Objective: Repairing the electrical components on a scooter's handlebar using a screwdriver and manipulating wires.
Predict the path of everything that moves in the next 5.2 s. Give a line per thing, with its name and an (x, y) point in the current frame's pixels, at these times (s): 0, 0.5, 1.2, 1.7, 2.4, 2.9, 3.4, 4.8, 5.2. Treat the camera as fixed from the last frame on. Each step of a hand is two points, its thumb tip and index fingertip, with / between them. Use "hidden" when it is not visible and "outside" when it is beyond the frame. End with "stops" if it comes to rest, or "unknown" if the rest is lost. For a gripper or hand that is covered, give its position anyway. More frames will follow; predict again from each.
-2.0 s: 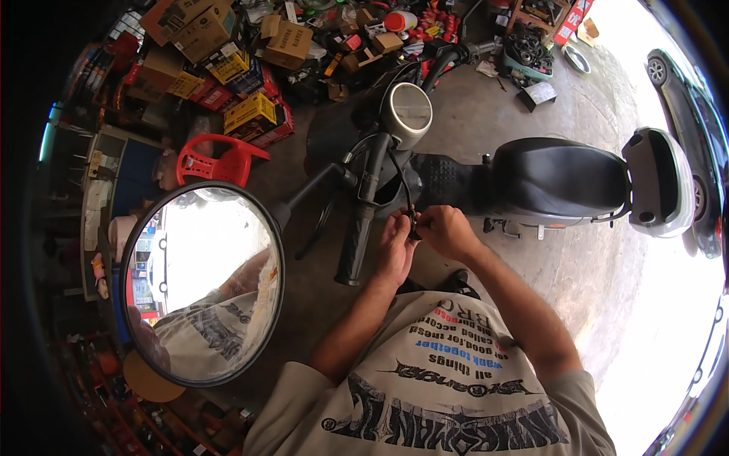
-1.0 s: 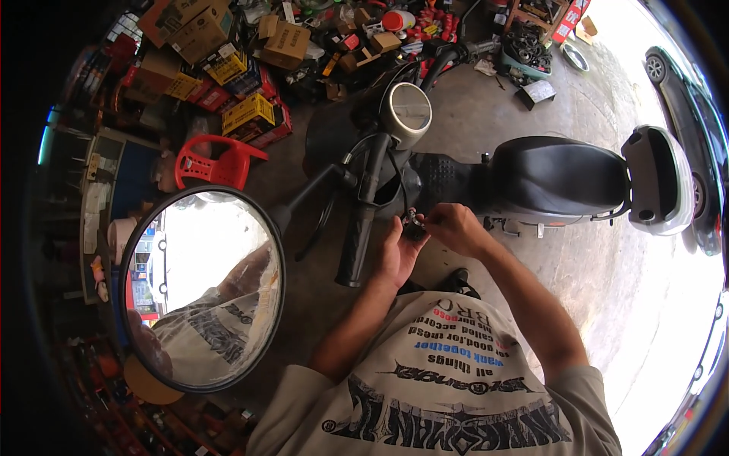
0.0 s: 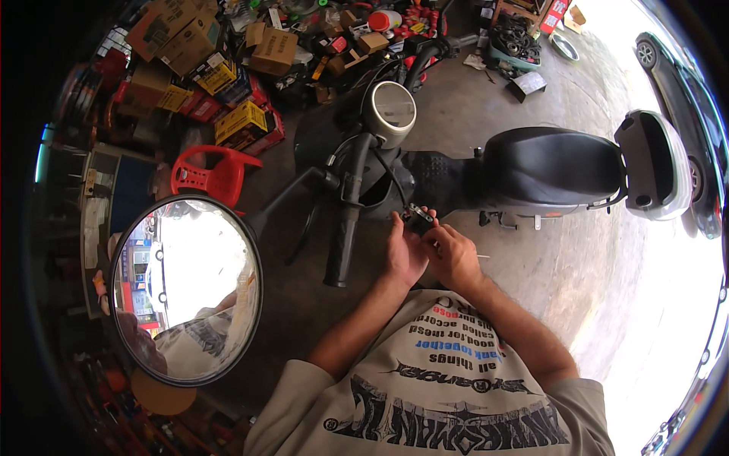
black wired handlebar switch: (418, 221) (409, 225) (407, 229) (407, 230) (404, 228) (403, 227) (404, 228) (390, 215) (386, 220)
long screwdriver with dark red handle: (478, 255) hidden hidden (459, 201) (448, 216) (441, 226) hidden hidden hidden
left hand: (392, 213)/(423, 210) (384, 215)/(413, 210) (389, 214)/(416, 208) (388, 215)/(411, 209) (383, 214)/(408, 212) (379, 216)/(409, 213) (379, 218)/(406, 213) (392, 209)/(406, 205) (391, 212)/(404, 211)
right hand: (429, 246)/(430, 241) (425, 221)/(418, 216) (413, 223)/(409, 219) (408, 223)/(407, 220) (413, 216)/(413, 212) (439, 230)/(437, 222) (431, 237)/(427, 227) (439, 238)/(437, 229) (440, 239)/(439, 231)

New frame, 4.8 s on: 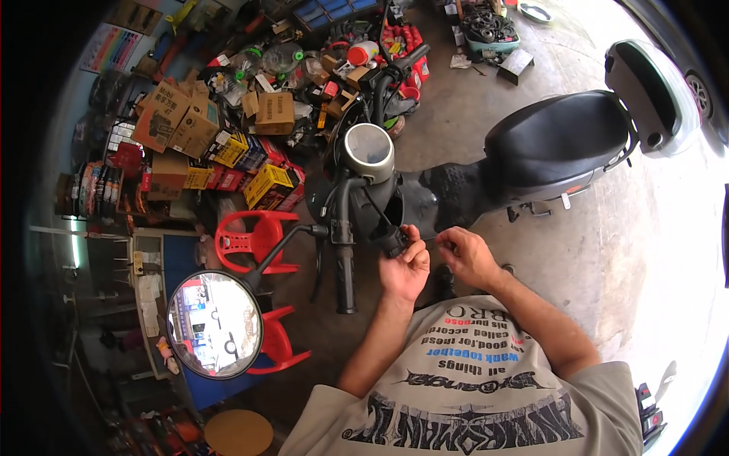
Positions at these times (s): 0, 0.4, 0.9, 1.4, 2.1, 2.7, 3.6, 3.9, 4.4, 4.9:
black wired handlebar switch: (392, 242) (389, 247) (395, 249) (403, 250) (407, 247) (408, 244) (407, 245) (408, 245) stops
long screwdriver with dark red handle: hidden hidden hidden hidden (470, 250) hidden hidden (460, 277) hidden hidden
right hand: (444, 250)/(442, 242) (446, 251)/(444, 244) (444, 254)/(443, 245) (427, 255)/(426, 245) (421, 254)/(422, 243) (423, 254)/(424, 244) (421, 251)/(426, 241) (419, 248)/(424, 239) (427, 248)/(429, 237) (426, 249)/(428, 239)

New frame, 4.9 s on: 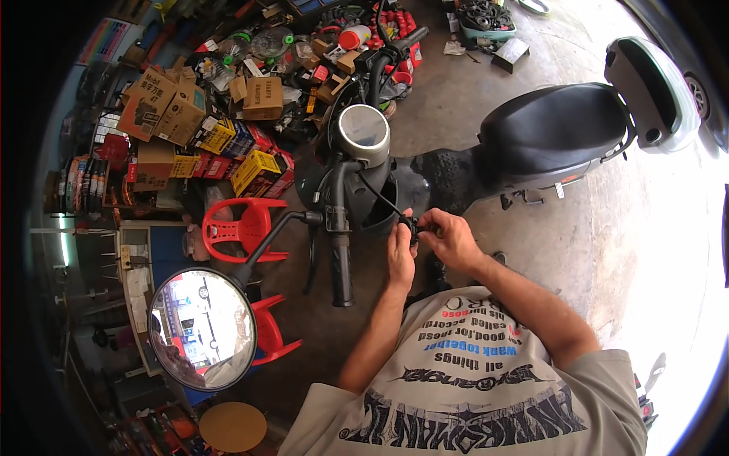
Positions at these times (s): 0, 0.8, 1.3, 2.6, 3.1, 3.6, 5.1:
black wired handlebar switch: (410, 230) (407, 232) (409, 232) (413, 231) (400, 241) stops
long screwdriver with dark red handle: hidden hidden hidden (453, 258) (480, 214) (465, 219) (454, 236)
left hand: (400, 224)/(410, 212) (392, 226)/(414, 215) (397, 227)/(415, 214) (392, 227)/(411, 219) (378, 233)/(403, 225) (379, 232)/(403, 226) (374, 230)/(396, 230)
right hand: (424, 237)/(426, 226) (427, 240)/(428, 231) (428, 239)/(429, 229) (427, 228)/(418, 224) (521, 150)/(508, 150) (540, 154)/(525, 143) (493, 235)/(506, 214)

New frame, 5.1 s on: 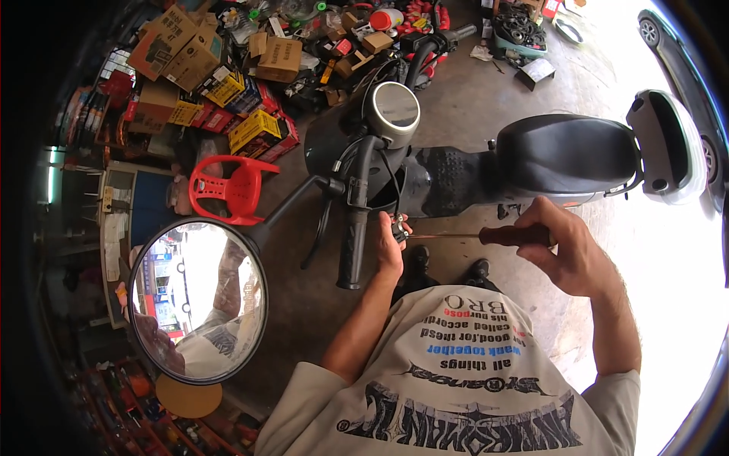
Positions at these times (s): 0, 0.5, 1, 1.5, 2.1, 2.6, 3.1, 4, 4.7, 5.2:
long screwdriver with dark red handle: (483, 236) (493, 229) (497, 232) (495, 227) (494, 224) (498, 223) (499, 221) (499, 219) (499, 220) (505, 212)
right hand: (523, 242)/(536, 226) (535, 241)/(542, 220) (538, 247)/(545, 221) (547, 242)/(545, 213) (544, 233)/(538, 198) (549, 231)/(542, 195) (550, 228)/(543, 193) (553, 223)/(541, 185) (555, 220)/(548, 200) (567, 221)/(562, 215)

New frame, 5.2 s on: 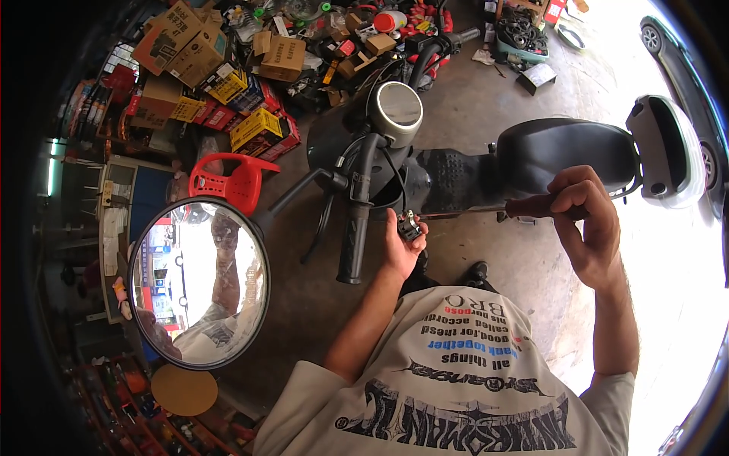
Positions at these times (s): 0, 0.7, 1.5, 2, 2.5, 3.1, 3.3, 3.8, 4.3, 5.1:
long screwdriver with dark red handle: (507, 209) (495, 205) (487, 198) (482, 194) (477, 190) (476, 193) (475, 193) (477, 190) stops
right hand: (568, 218)/(563, 212) (551, 213)/(548, 203) (530, 191)/(542, 175) (534, 192)/(530, 173) (525, 189)/(528, 170) (525, 187)/(530, 168) (519, 199)/(524, 176) (528, 194)/(524, 170) (525, 189)/(518, 167) (532, 178)/(519, 144)

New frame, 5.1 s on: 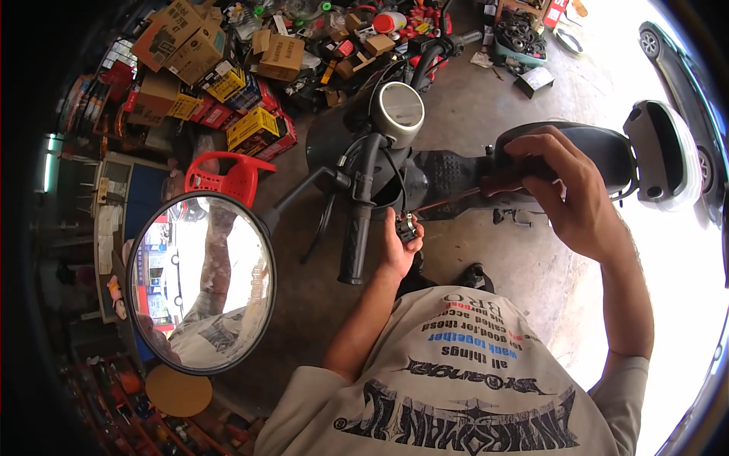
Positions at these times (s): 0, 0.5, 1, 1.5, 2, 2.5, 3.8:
long screwdriver with dark red handle: (483, 188) (484, 193) (484, 193) (484, 190) (491, 196) (476, 205) (481, 237)
right hand: (535, 180)/(523, 147) (540, 183)/(524, 152) (540, 188)/(526, 159) (540, 187)/(527, 156) (553, 201)/(544, 180) (466, 201)/(467, 196) (426, 237)/(424, 229)

